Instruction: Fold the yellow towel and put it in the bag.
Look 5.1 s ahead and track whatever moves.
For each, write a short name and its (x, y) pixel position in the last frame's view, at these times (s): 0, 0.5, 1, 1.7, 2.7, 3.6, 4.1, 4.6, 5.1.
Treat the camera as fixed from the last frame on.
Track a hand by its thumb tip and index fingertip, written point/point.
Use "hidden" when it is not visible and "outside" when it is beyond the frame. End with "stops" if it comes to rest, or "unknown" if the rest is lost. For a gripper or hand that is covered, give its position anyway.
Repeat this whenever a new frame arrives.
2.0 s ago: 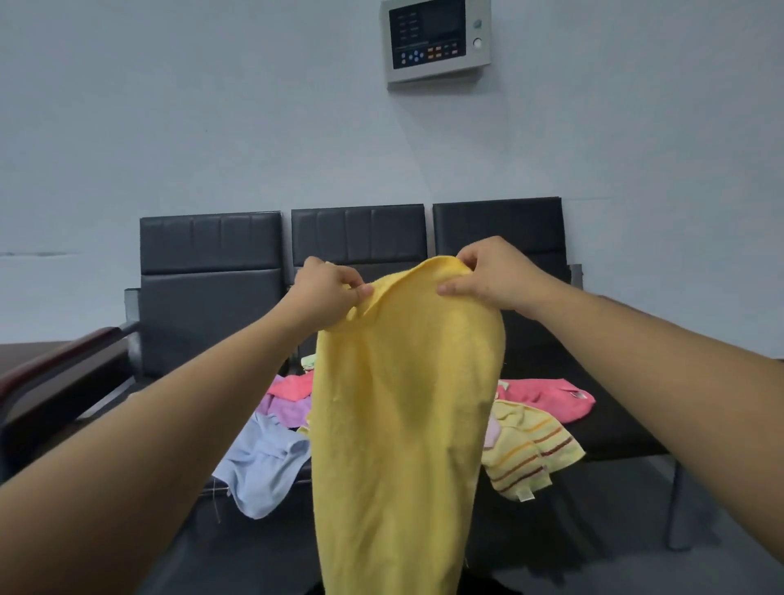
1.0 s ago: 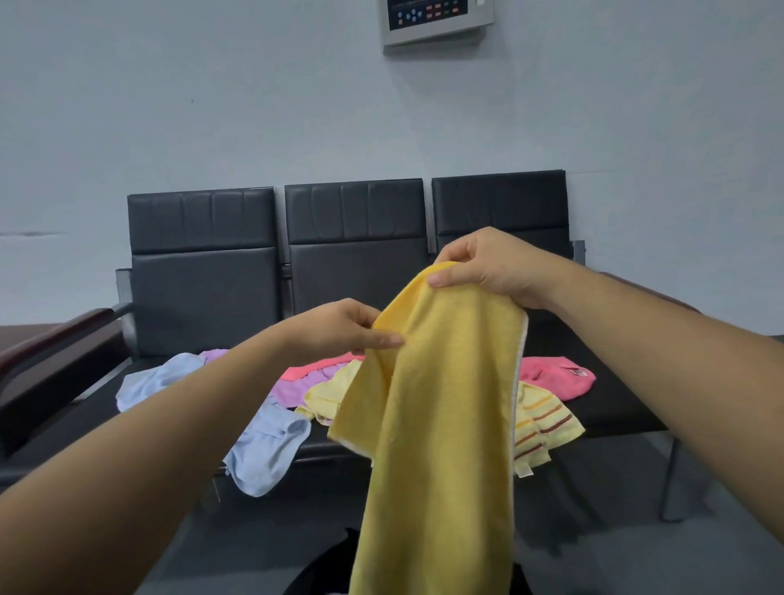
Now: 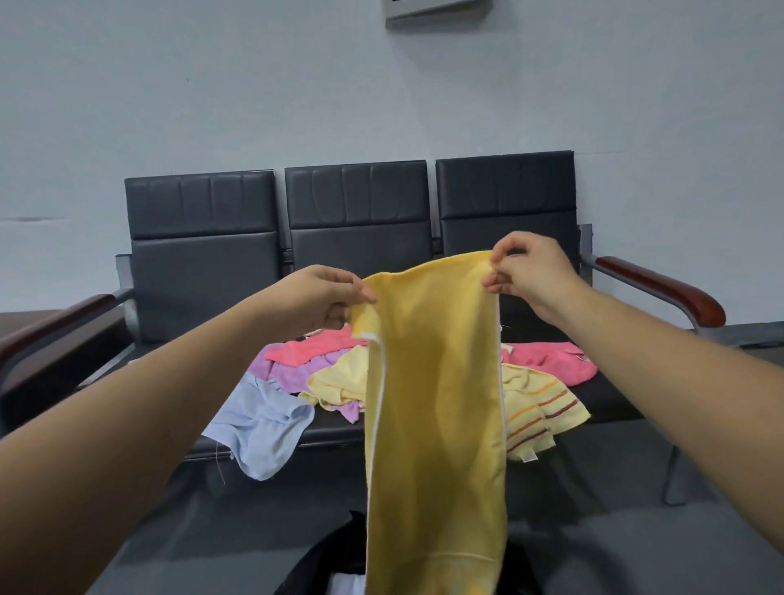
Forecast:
yellow towel with patterned border: (435, 423) (405, 445) (431, 401) (419, 367) (416, 422) (383, 427) (402, 414) (393, 420) (407, 418)
left hand: (364, 301)/(375, 303) (400, 295)/(386, 313) (375, 275)/(366, 287) (403, 358)/(403, 344) (387, 405)/(389, 394) (362, 354)/(381, 358) (360, 374)/(364, 387) (357, 364)/(364, 361) (360, 375)/(367, 358)
right hand: (504, 270)/(490, 263) (402, 304)/(411, 315) (460, 243)/(460, 245) (462, 223)/(465, 221) (434, 353)/(424, 353) (425, 378)/(411, 375) (442, 348)/(434, 348) (442, 361)/(433, 361) (448, 361)/(435, 358)

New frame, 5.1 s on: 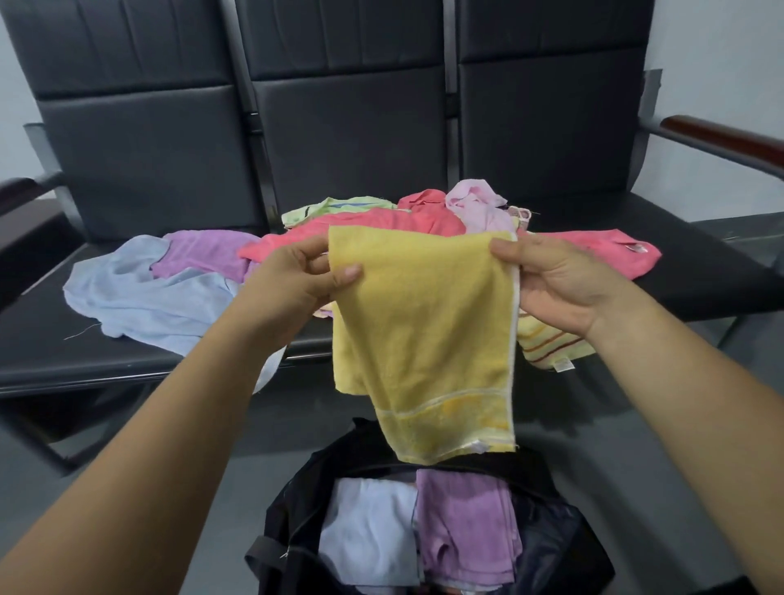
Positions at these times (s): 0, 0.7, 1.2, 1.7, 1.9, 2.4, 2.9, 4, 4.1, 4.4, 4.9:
yellow towel with patterned border: (426, 331) (433, 340) (422, 333) (428, 311) (433, 319) (450, 338) (423, 318) (412, 293) (419, 284) (443, 322) (466, 418)
left hand: (354, 272)/(365, 248) (354, 262)/(354, 269) (354, 268)/(350, 266) (360, 243)/(360, 221) (378, 247)/(379, 201) (401, 283)/(417, 277) (371, 266)/(377, 258) (349, 256)/(362, 241) (350, 241)/(360, 231) (358, 240)/(369, 230) (419, 382)/(417, 358)
right hand: (490, 248)/(466, 245) (491, 248)/(469, 246) (485, 261)/(468, 256) (487, 235)/(492, 212) (435, 288)/(460, 212) (481, 238)/(478, 229) (469, 275)/(466, 253) (484, 254)/(486, 241) (495, 237)/(499, 230) (549, 223)/(475, 251) (488, 398)/(479, 394)

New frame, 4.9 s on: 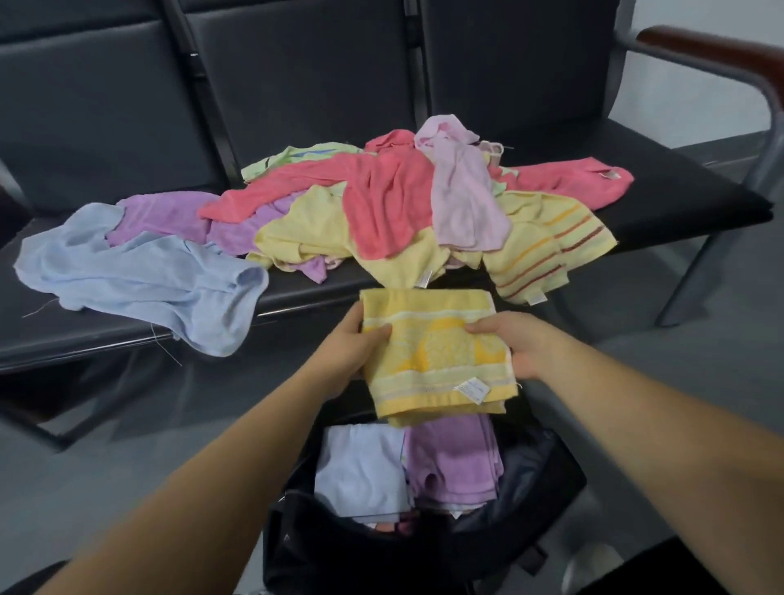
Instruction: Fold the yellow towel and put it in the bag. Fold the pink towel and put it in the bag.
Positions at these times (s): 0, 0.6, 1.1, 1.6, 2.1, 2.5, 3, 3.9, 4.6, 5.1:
yellow towel with patterned border: (437, 352) (453, 454) (454, 448) (460, 427) stops
light pink towel: (461, 184) (461, 184) (461, 184) (461, 184) (461, 184) (445, 136) outside (299, 171) (386, 233) (407, 240)
left hand: (391, 323)/(388, 300) (421, 430)/(412, 410) (422, 458)/(407, 450) (386, 309)/(383, 309) (377, 236)/(373, 213) (382, 241)/(377, 220) (452, 88)/(430, 57) outside (161, 45)/(171, 58) outside
right hand: (462, 333)/(453, 331) (463, 444)/(487, 444) (485, 435)/(496, 434) (450, 298)/(449, 302) (427, 225)/(456, 207) (467, 165)/(477, 174) outside outside outside outside

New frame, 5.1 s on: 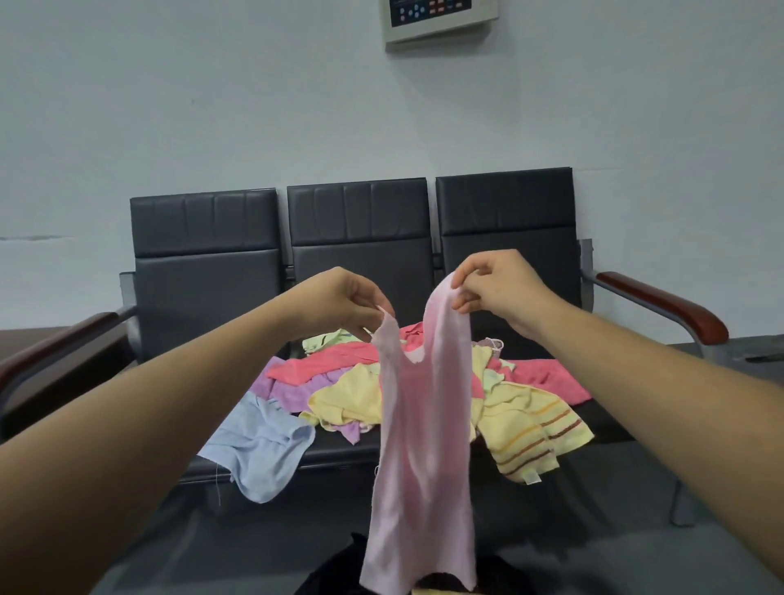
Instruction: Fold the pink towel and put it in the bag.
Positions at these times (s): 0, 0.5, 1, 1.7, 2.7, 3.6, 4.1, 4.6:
light pink towel: (423, 442) (411, 445) (428, 442) (406, 444) (400, 433) (432, 449) (408, 459) (395, 446)
left hand: (378, 318)/(389, 320) (400, 322)/(383, 332) (372, 321)/(346, 325) (386, 286)/(384, 280) (372, 355)/(386, 355) (404, 431)/(413, 420) (377, 394)/(406, 397) (371, 395)/(376, 376)
right hand: (477, 285)/(455, 290) (416, 310)/(422, 321) (459, 310)/(464, 314) (405, 316)/(402, 313) (423, 381)/(412, 407) (440, 374)/(434, 374) (440, 382)/(429, 391) (425, 393)/(418, 390)

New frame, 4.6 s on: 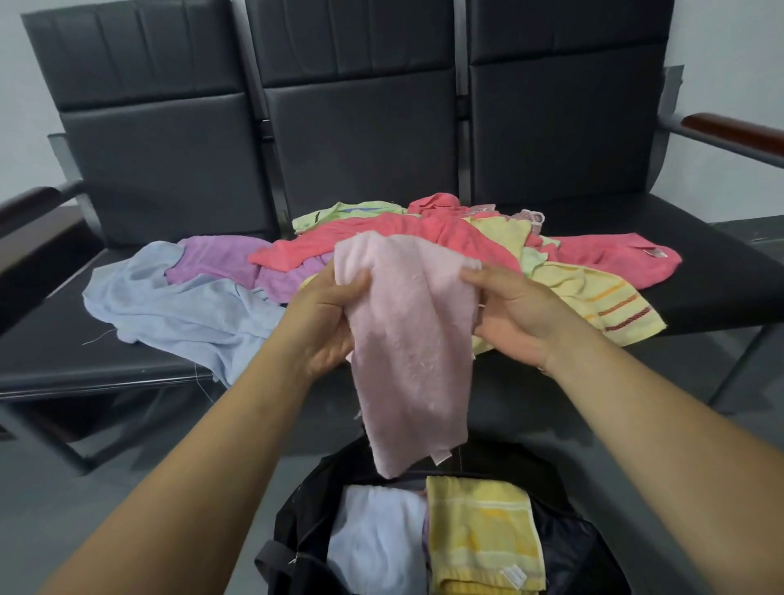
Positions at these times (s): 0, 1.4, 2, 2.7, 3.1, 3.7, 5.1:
light pink towel: (410, 343) (434, 336) (428, 360) (428, 340) (437, 350) (434, 334) (386, 524)
left hand: (376, 279)/(383, 252) (380, 274)/(386, 264) (419, 286)/(396, 274) (385, 270)/(421, 272) (391, 295)/(398, 293) (384, 306)/(388, 303) (355, 503)/(351, 483)
right hand: (456, 274)/(447, 270) (492, 261)/(486, 253) (429, 283)/(444, 235) (481, 261)/(434, 314) (460, 293)/(450, 296) (476, 284)/(481, 278) (410, 509)/(420, 486)

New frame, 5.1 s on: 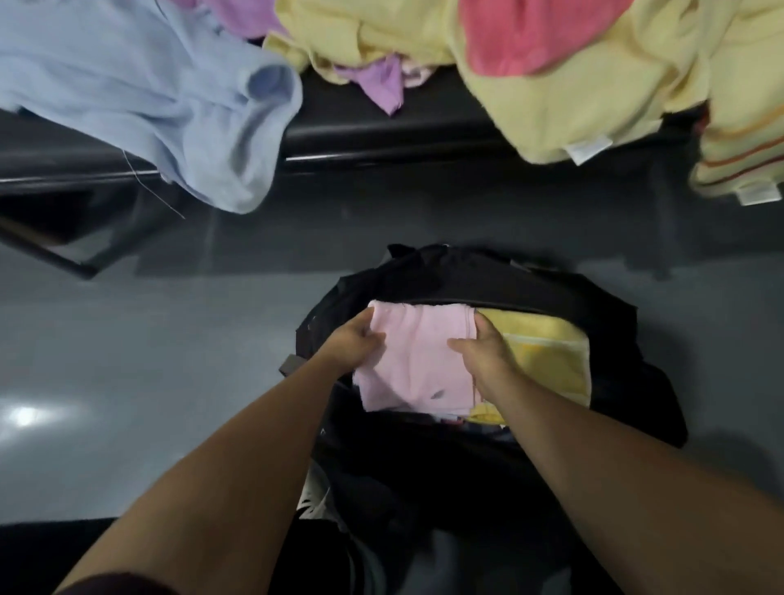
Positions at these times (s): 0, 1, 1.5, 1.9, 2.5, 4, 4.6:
coral pink towel: (533, 31) (533, 31) outside outside hidden outside (757, 41)
left hand: (383, 333)/(376, 310) (494, 99)/(493, 116) (509, 29)/outside outside unknown
right hand: (447, 344)/(458, 318) (578, 83)/(568, 96) outside outside unknown

